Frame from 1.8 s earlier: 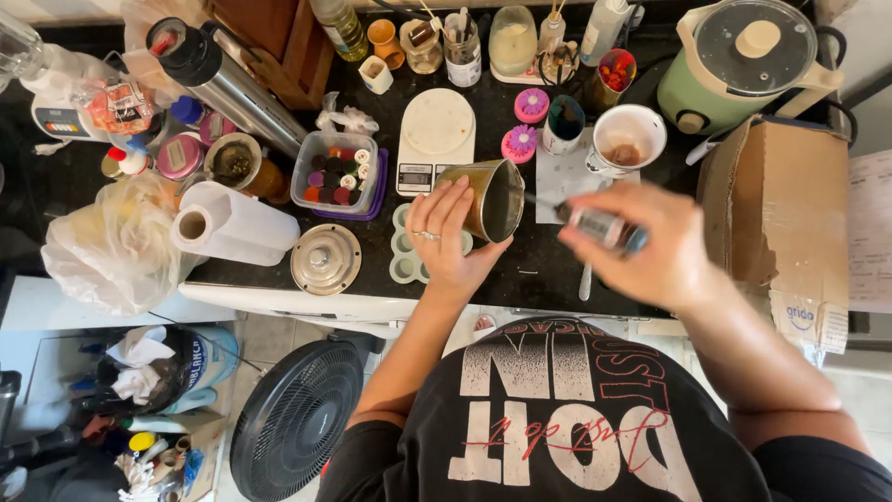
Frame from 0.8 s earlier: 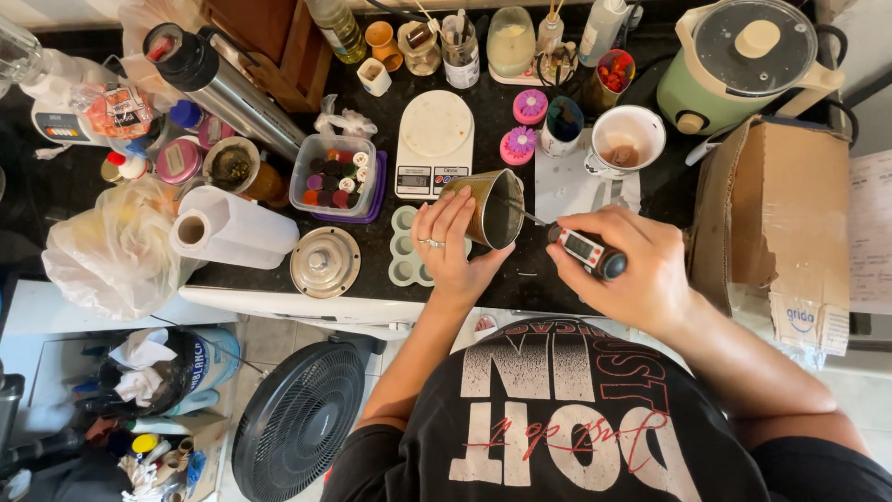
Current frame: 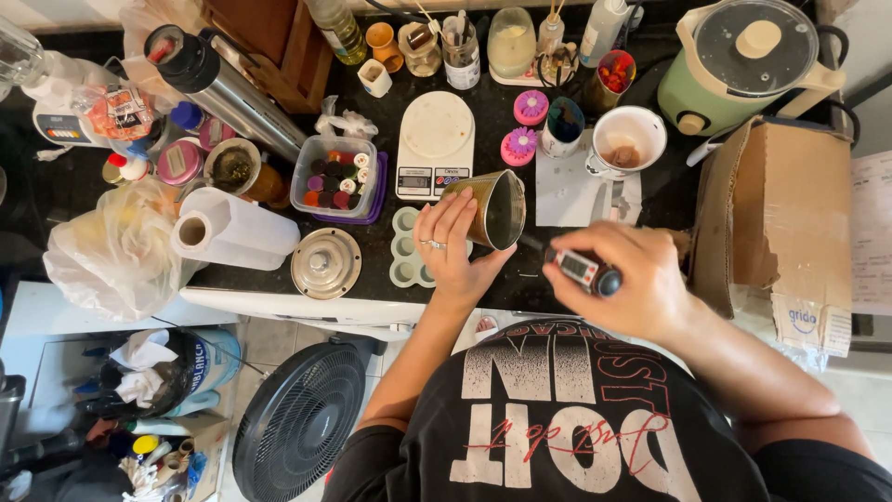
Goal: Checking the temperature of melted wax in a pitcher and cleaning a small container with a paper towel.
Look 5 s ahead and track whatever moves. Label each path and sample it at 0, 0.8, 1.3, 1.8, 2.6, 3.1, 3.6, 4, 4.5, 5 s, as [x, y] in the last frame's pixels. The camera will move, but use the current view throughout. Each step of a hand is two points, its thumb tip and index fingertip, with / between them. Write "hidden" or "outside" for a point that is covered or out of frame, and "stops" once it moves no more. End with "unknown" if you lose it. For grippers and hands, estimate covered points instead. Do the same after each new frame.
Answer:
gold metal pitcher: [489, 208] [491, 211] [490, 212] [469, 184] [447, 197] [500, 199] [506, 205] [500, 213] [495, 214] [494, 218]
digital probe thermometer: [570, 264] [576, 264] [575, 265] [541, 227] [524, 217] [580, 251] [580, 255] [572, 257] [568, 268] [570, 273]
left hand: [514, 224]/[474, 204] [514, 226]/[474, 207] [515, 227]/[475, 207] [500, 206]/[449, 179] [476, 221]/[427, 193] [527, 217]/[483, 191] [533, 226]/[490, 195] [525, 229]/[483, 201] [520, 233]/[477, 204] [520, 235]/[478, 207]
right hand: [553, 264]/[550, 242] [562, 265]/[559, 242] [557, 268]/[557, 248] [522, 228]/[524, 213] [498, 215]/[510, 206] [557, 244]/[561, 226] [556, 248]/[561, 235] [554, 259]/[558, 247] [555, 268]/[553, 258] [551, 274]/[551, 261]

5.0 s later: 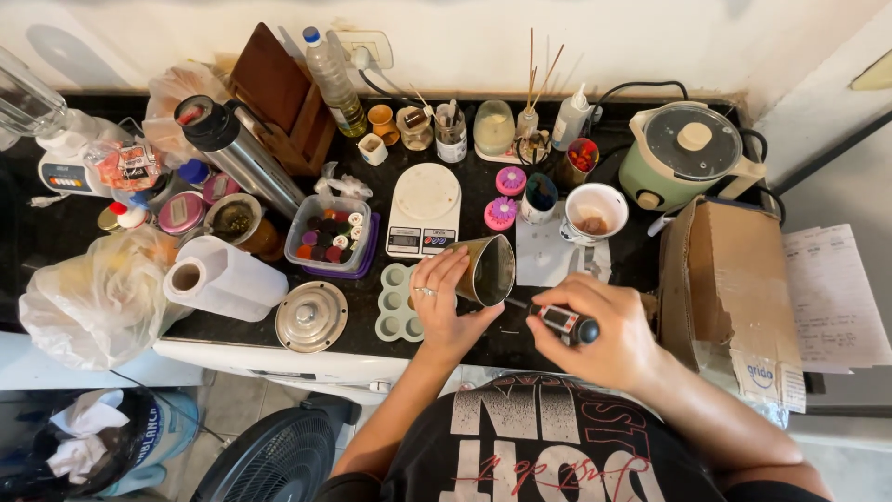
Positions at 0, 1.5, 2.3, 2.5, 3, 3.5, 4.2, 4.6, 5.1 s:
digital probe thermometer: [552, 317] [549, 304] [547, 286] [549, 299] [550, 302] [554, 300] [551, 309] [544, 317] [543, 319]
right hand: [535, 318]/[535, 305] [536, 307]/[531, 295] [528, 288]/[528, 271] [534, 302]/[532, 290] [534, 305]/[529, 290] [534, 300]/[534, 283] [536, 310]/[531, 292] [527, 316]/[524, 300] [527, 317]/[523, 302]

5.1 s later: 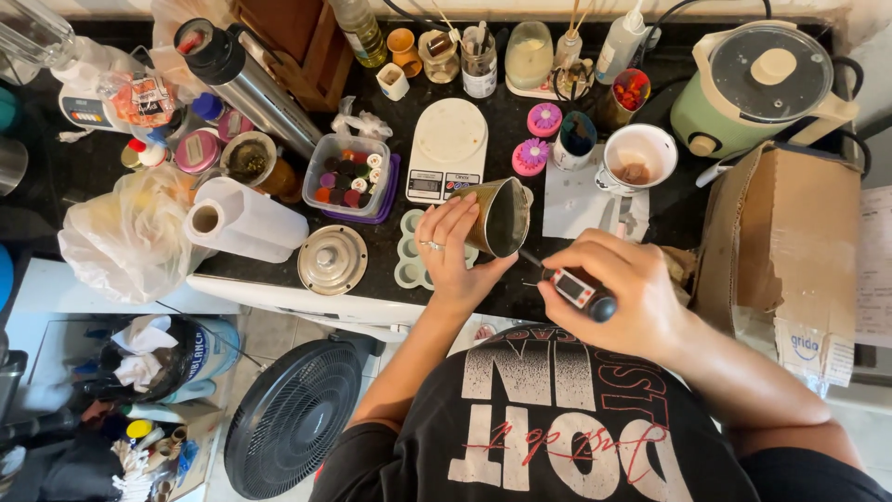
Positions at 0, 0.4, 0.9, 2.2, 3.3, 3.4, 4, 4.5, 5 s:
digital probe thermometer: [564, 283] [572, 263] [570, 269] [566, 282] [616, 217] [614, 218] [587, 270] stops
right hand: [546, 280]/[544, 263] [553, 259]/[551, 240] [553, 266]/[550, 249] [549, 276]/[546, 259] [602, 236]/[605, 205] [600, 235]/[602, 207] [575, 277]/[577, 255] [578, 271]/[587, 250] [578, 267]/[587, 252]

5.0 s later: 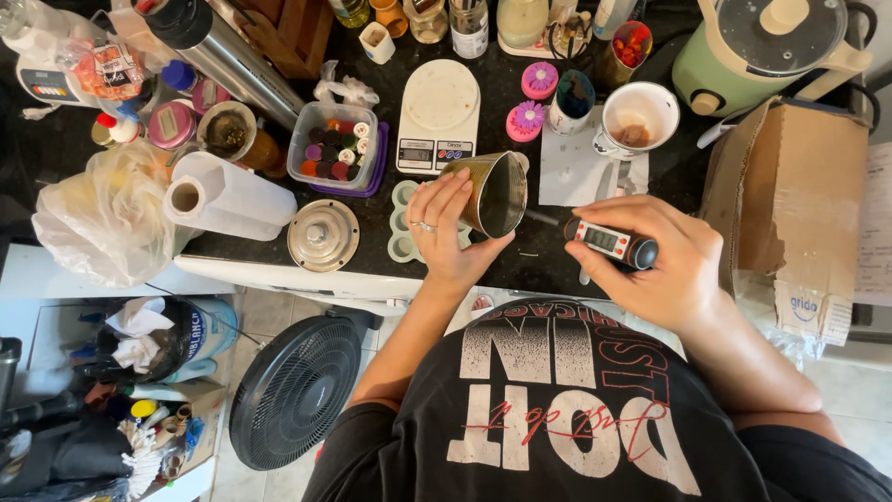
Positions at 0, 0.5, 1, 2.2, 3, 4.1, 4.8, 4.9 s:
gold metal pitcher: [491, 194] [490, 193] [490, 194] [491, 195] [489, 193] [473, 199] [436, 198] [432, 200]
digital probe thermometer: [592, 236] [590, 238] [589, 240] [593, 235] [592, 239] [576, 243] [524, 242] [520, 244]
left hand: [518, 213]/[469, 187] [518, 211]/[471, 186] [517, 211]/[470, 186] [518, 214]/[471, 189] [519, 211]/[470, 186] [500, 232]/[451, 195] [467, 219]/[415, 190] [463, 221]/[412, 192]
right hand: [577, 236]/[586, 219] [574, 241]/[585, 222] [573, 243]/[586, 224] [575, 237]/[587, 214] [577, 249]/[586, 222] [551, 244]/[573, 222] [510, 249]/[517, 223] [502, 249]/[508, 221]

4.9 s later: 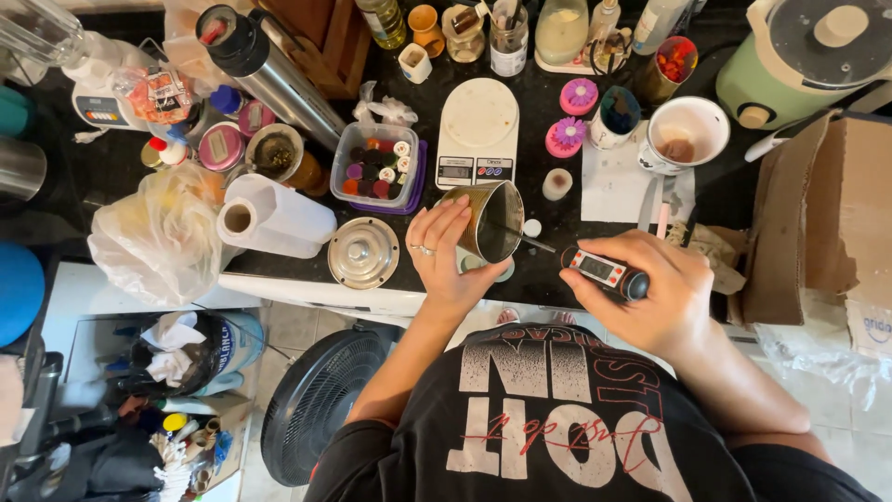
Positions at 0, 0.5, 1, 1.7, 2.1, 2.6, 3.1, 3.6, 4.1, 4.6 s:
gold metal pitcher: [486, 219] [506, 218] [527, 207] stops
digital probe thermometer: [588, 265] [588, 266] [607, 249] [649, 185] [651, 202] [629, 266] [637, 256] [635, 264] [641, 258] [642, 257]
left hand: [517, 240]/[467, 212] [535, 243]/[490, 213] [552, 224]/[510, 198] [552, 226]/[500, 199] [546, 228]/[498, 205] [548, 230]/[502, 209] stops
right hand: [568, 269]/[577, 242] [576, 272]/[574, 237] [590, 251]/[587, 226] [640, 204]/[633, 170] [643, 226]/[638, 190] [620, 274]/[614, 244] [628, 263]/[630, 228] [625, 272]/[620, 240] [629, 265]/[631, 231] [624, 266]/[630, 231]

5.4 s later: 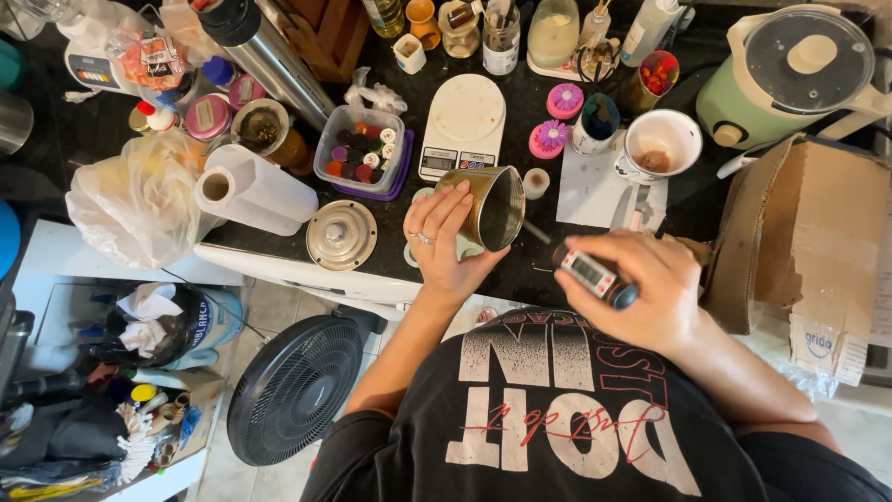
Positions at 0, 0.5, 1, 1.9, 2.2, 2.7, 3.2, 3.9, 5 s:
digital probe thermometer: [578, 266] [580, 273] [578, 272] [593, 260] [586, 269] [583, 269] [577, 272] [585, 258] [601, 244]
right hand: [573, 278]/[575, 242] [569, 281]/[570, 251] [570, 278]/[567, 246] [572, 262]/[579, 234] [571, 277]/[573, 242] [569, 278]/[570, 244] [567, 281]/[569, 250] [573, 265]/[575, 234] [582, 250]/[587, 225]

